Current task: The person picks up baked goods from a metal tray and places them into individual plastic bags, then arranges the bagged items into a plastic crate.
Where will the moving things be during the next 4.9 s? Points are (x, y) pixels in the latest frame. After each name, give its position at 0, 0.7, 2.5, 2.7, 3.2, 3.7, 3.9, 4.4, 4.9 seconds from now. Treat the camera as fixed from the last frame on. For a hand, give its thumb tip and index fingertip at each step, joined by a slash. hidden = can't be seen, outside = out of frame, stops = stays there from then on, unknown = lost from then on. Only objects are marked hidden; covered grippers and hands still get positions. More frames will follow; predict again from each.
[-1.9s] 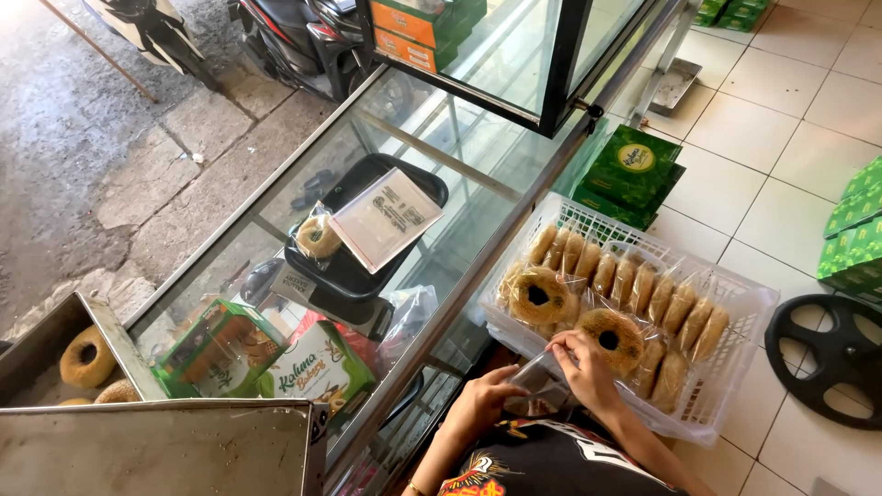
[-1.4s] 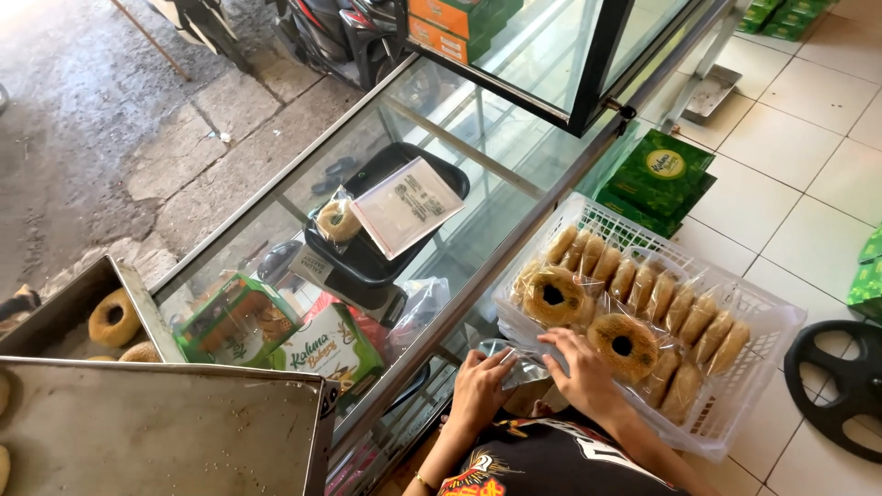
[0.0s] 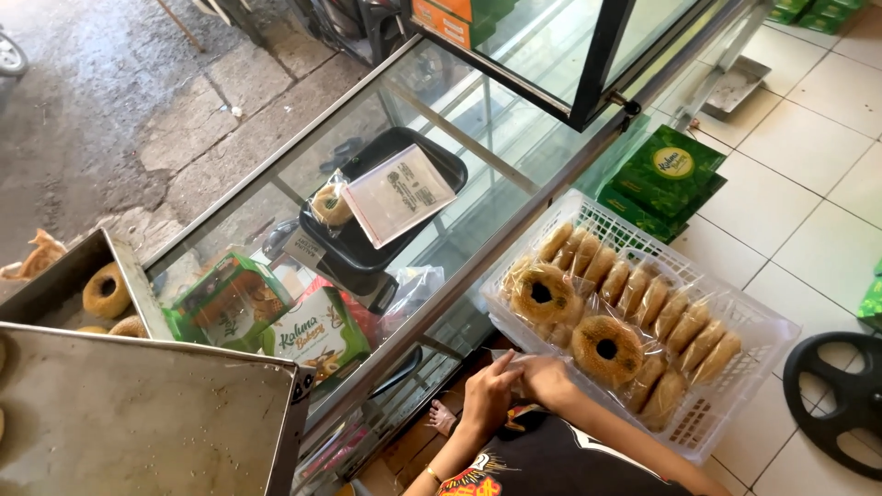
sesame ring bun: hidden outside outside outside outside outside outside (247, 455) (319, 385)
clear plastic bag: (513, 362) (396, 450) outside outside outside outside (101, 424) (246, 333) (273, 339)
left hand: (506, 381)/(519, 370) (389, 454)/(379, 427) outside outside outside outside (134, 457)/(100, 411) (264, 373)/(245, 330) (317, 374)/(308, 330)
right hand: (519, 385)/(523, 375) (415, 451)/(393, 454) outside outside outside/(3, 492) outside/(164, 474) (264, 495)/(225, 449) (368, 393)/(336, 339) (412, 361)/(401, 311)

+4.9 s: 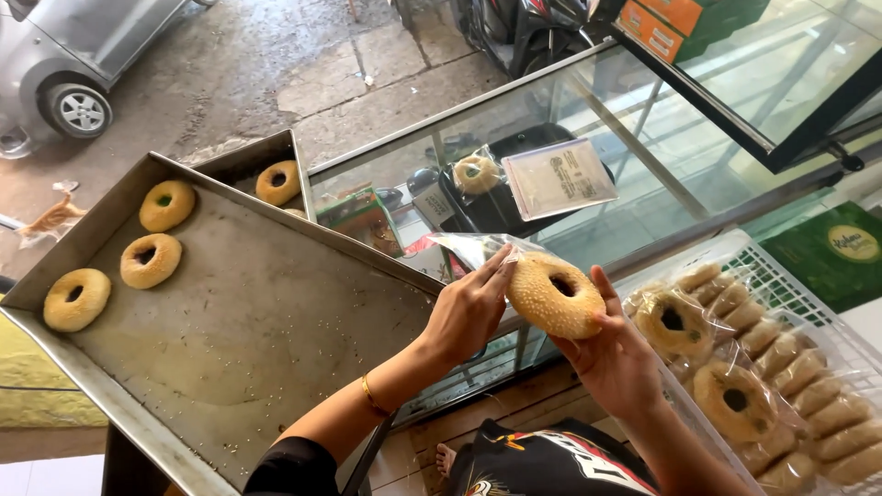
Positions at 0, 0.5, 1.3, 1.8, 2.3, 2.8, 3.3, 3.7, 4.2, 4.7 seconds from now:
sesame ring bun: (554, 293) (544, 285) (531, 344) (515, 378) (529, 377) (543, 370) (562, 376) (552, 373) (555, 374) (557, 362)
clear plastic bag: (475, 252) (481, 261) (532, 333) (513, 370) (528, 362) (544, 363) (562, 373) (553, 370) (556, 372) (558, 365)
left hand: (500, 296)/(512, 254) (504, 303)/(517, 254) (504, 353)/(515, 300) (496, 395)/(487, 353) (496, 375)/(469, 327) (512, 334)/(527, 316) (554, 333)/(557, 311) (547, 331)/(550, 310) (549, 338)/(560, 318) (523, 318)/(533, 305)
right hand: (600, 312)/(589, 268) (566, 308)/(575, 272) (562, 377)/(556, 339) (530, 400)/(511, 365) (545, 374)/(530, 342) (573, 344)/(605, 292) (558, 321)/(560, 302) (555, 319)/(557, 304) (567, 318)/(569, 312) (724, 294)/(708, 293)

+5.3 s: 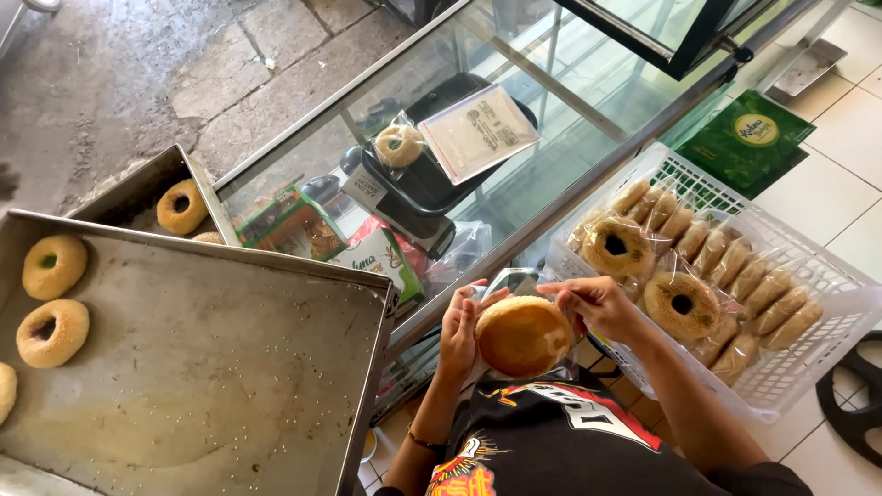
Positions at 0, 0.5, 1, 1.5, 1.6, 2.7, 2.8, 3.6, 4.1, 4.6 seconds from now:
sesame ring bun: (524, 336) (511, 329) (510, 330) (515, 332) (514, 331) (507, 337) (509, 340) (518, 355) (511, 346) (513, 338)
clear plastic bag: (524, 331) (513, 330) (512, 330) (515, 331) (513, 331) (508, 333) (508, 337) (513, 347) (508, 337) (510, 331)
left hand: (465, 298)/(483, 281) (455, 304)/(479, 291) (470, 316)/(491, 306) (467, 318)/(485, 303) (465, 317)/(482, 302) (436, 309)/(460, 294) (440, 307)/(464, 293) (449, 334)/(463, 309) (451, 319)/(446, 324) (477, 311)/(465, 305)
right hand: (562, 298)/(543, 290) (585, 289)/(558, 254) (544, 307)/(546, 293) (538, 292)/(552, 280) (542, 291)/(550, 280) (547, 298)/(524, 288) (570, 318)/(526, 301) (552, 315)/(534, 312) (549, 284)/(556, 299) (535, 310)/(518, 293)

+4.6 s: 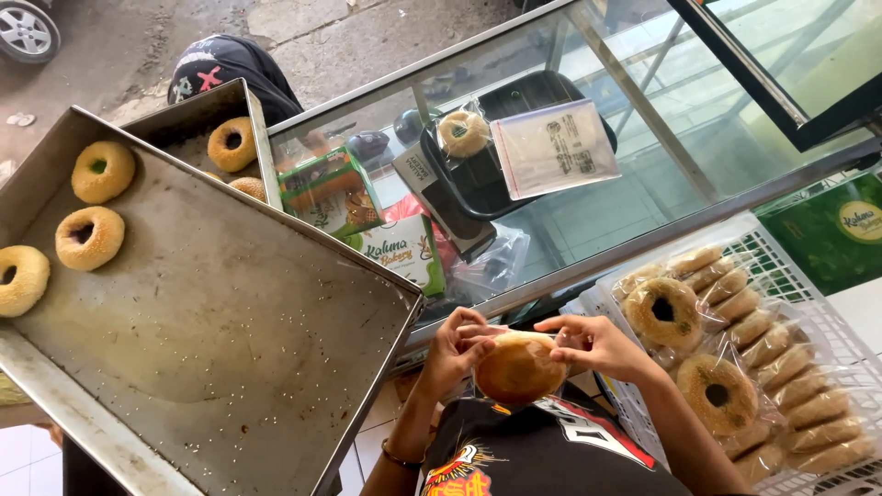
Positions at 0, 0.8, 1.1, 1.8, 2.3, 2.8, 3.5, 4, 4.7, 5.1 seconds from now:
sesame ring bun: (520, 368) (525, 252) (517, 251) (523, 247) stops
clear plastic bag: (520, 365) (527, 249) stops
left hand: (492, 339)/(481, 327) (453, 334)/(449, 305) (450, 337)/(450, 311) (455, 347)/(465, 334) (479, 338)/(490, 328) (516, 334)/(525, 325) (664, 347)/(668, 313) stops
right hand: (552, 354)/(539, 329) (550, 293)/(541, 270) (540, 296)/(539, 271) (542, 366)/(558, 349) (581, 355)/(569, 347) (760, 380)/(819, 370) (730, 342)/(753, 323) (748, 339)/(786, 310) (754, 402)/(773, 344) (755, 443)/(792, 380)

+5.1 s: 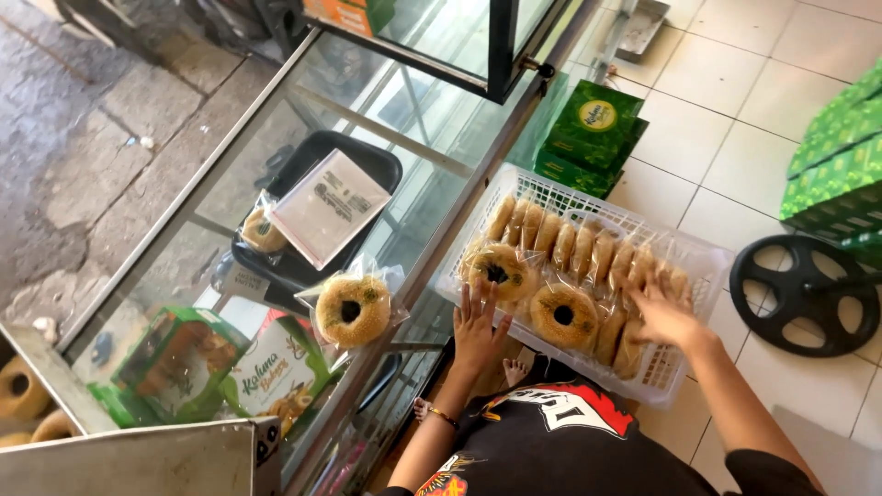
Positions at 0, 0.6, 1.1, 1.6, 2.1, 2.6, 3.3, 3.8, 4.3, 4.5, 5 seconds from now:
bagged ring bun with green topping: (498, 273) (498, 273) (498, 273) (498, 273) (498, 273) (503, 268) (534, 279) (534, 287) (515, 286) (467, 284) (390, 284)
bagged ring bun with green topping: (562, 316) (562, 316) (562, 316) (562, 316) (562, 316) (562, 305) (575, 313) (579, 272) (556, 258) (497, 257) (385, 272)
left hand: (511, 318)/(495, 284) (513, 318)/(497, 284) (512, 319)/(496, 284) (512, 319)/(497, 285) (513, 317)/(497, 283) (517, 298)/(485, 261) (524, 283)/(492, 248) (516, 271)/(506, 283) (490, 267)/(492, 262) (418, 285)/(423, 283) (321, 337)/(308, 316)
right hand: (623, 338)/(614, 271) (656, 333)/(626, 279) (577, 306)/(589, 277) (592, 287)/(587, 265) (632, 326)/(629, 316) (563, 319)/(589, 275) (586, 325)/(592, 288) (603, 282)/(598, 267) (573, 265)/(568, 245) (517, 259)/(514, 236) (362, 281)/(380, 252)

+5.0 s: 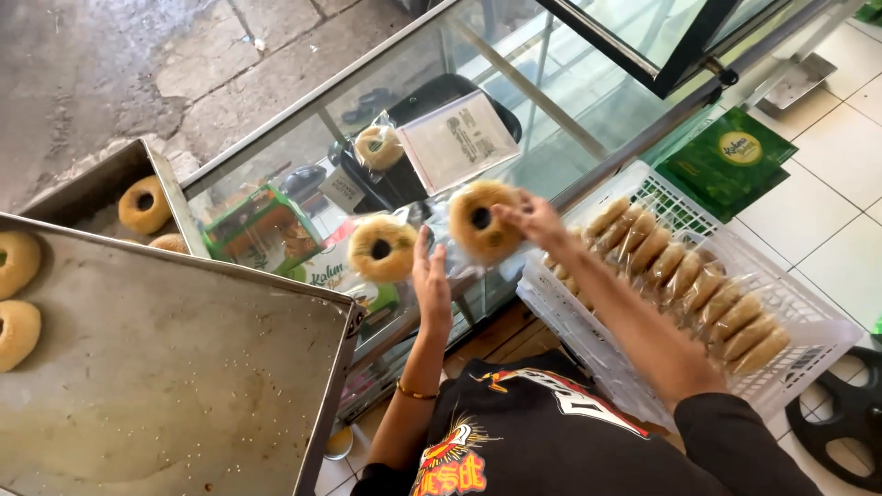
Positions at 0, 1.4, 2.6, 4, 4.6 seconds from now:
bagged ring bun with green topping: (482, 231) (450, 220) stops
bagged ring bun with green topping: (485, 218) (430, 218) stops
white plastic crate of bagged buns: (678, 292) (679, 299) (688, 344) (620, 376) (612, 378)
empty white plastic crate: hidden hidden (714, 277) (713, 318) (803, 384)
left hand: (443, 246)/(430, 224) (594, 304)/(577, 307) (591, 378)/(600, 368) (527, 417)/(530, 412) (524, 416)/(526, 419)
right hand: (498, 208)/(509, 191) (763, 397)/(745, 397) (864, 421)/(840, 414) (787, 406)/(782, 415) (857, 487)/(864, 469)

